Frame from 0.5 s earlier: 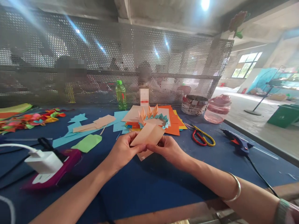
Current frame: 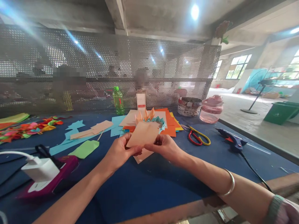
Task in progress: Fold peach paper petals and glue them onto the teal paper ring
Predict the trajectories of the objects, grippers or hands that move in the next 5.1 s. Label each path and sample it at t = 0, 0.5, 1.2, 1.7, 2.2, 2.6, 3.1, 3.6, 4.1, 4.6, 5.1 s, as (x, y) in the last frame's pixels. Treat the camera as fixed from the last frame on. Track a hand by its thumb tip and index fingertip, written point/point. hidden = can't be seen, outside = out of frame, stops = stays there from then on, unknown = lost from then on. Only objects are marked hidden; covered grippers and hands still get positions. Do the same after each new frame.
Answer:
left hand: (146, 147)/(141, 140) (145, 145)/(141, 138) (144, 143)/(138, 127) (140, 143)/(146, 136) (147, 144)/(144, 145) (145, 143)/(142, 143) (145, 145)/(142, 143) (146, 145)/(143, 143) (145, 145)/(142, 141) stops
right hand: (144, 146)/(147, 147) (149, 138)/(149, 146) (148, 141)/(150, 143) (149, 141)/(152, 142) (146, 146)/(150, 142) (144, 150)/(149, 148) (143, 148)/(148, 152) (141, 150)/(144, 156) (142, 150)/(143, 157) (142, 149)/(144, 157) (146, 144)/(150, 135)

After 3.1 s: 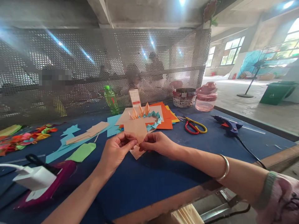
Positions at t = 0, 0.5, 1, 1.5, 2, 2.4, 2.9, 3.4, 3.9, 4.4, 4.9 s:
right hand: (137, 145)/(144, 148) (136, 146)/(140, 152) (136, 146)/(139, 153) (137, 146)/(140, 153) (141, 140)/(145, 131) (142, 140)/(144, 128) (141, 139)/(145, 141) stops

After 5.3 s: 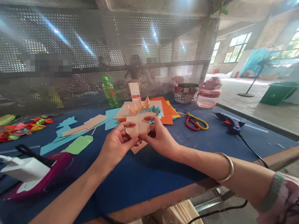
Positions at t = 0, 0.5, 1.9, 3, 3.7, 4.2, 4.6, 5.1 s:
left hand: (144, 136)/(135, 125) (144, 139)/(130, 117) (145, 138)/(145, 141) (145, 139)/(144, 146) (143, 137)/(141, 144) (142, 137)/(139, 142) (141, 135)/(140, 139) (141, 136)/(138, 131)
right hand: (140, 137)/(144, 122) (137, 139)/(137, 136) (139, 133)/(143, 138) (139, 134)/(141, 136) (138, 136)/(138, 135) (141, 129)/(143, 137) (140, 132)/(143, 137) (140, 136)/(141, 137)

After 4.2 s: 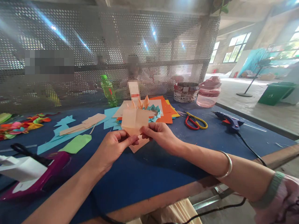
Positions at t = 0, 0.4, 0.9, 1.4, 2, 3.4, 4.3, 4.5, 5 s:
left hand: (141, 136)/(139, 141) (140, 134)/(139, 138) (140, 135)/(137, 130) (137, 134)/(137, 135) (135, 133)/(134, 135) (136, 135)/(135, 138) (134, 131)/(127, 120) (129, 127)/(124, 116) (138, 134)/(136, 136)
right hand: (141, 128)/(142, 136) (140, 131)/(142, 136) (140, 135)/(140, 136) (139, 133)/(140, 137) (139, 141)/(139, 147) (134, 145)/(141, 149) (136, 143)/(138, 147) (136, 141)/(139, 146) (135, 137)/(141, 139)

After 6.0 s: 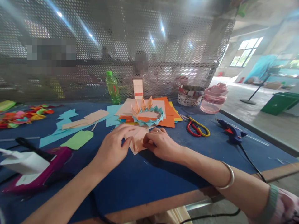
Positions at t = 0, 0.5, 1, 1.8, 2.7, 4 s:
creased peach paper square: (138, 139) (141, 143) (141, 145) (141, 146) (144, 145) (143, 144)
left hand: (133, 137)/(138, 132) (121, 155)/(141, 149) (119, 163)/(144, 153) (122, 162)/(141, 155) (129, 161)/(145, 159) (127, 159)/(144, 161)
right hand: (146, 145)/(146, 145) (146, 145)/(146, 147) (145, 147)/(148, 151) (145, 148)/(148, 150) (146, 151)/(148, 142) (152, 136)/(150, 132)

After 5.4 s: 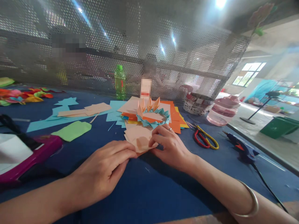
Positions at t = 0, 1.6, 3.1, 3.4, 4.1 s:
creased peach paper square: (143, 143) (140, 164) (137, 167) stops
left hand: (127, 158)/(138, 158) (133, 171)/(135, 173) (133, 168)/(130, 177) (135, 168)/(130, 176) (131, 168)/(128, 176)
right hand: (153, 146)/(150, 147) (150, 162)/(145, 163) (140, 182)/(143, 178) (140, 185)/(143, 179) (145, 182)/(137, 186)

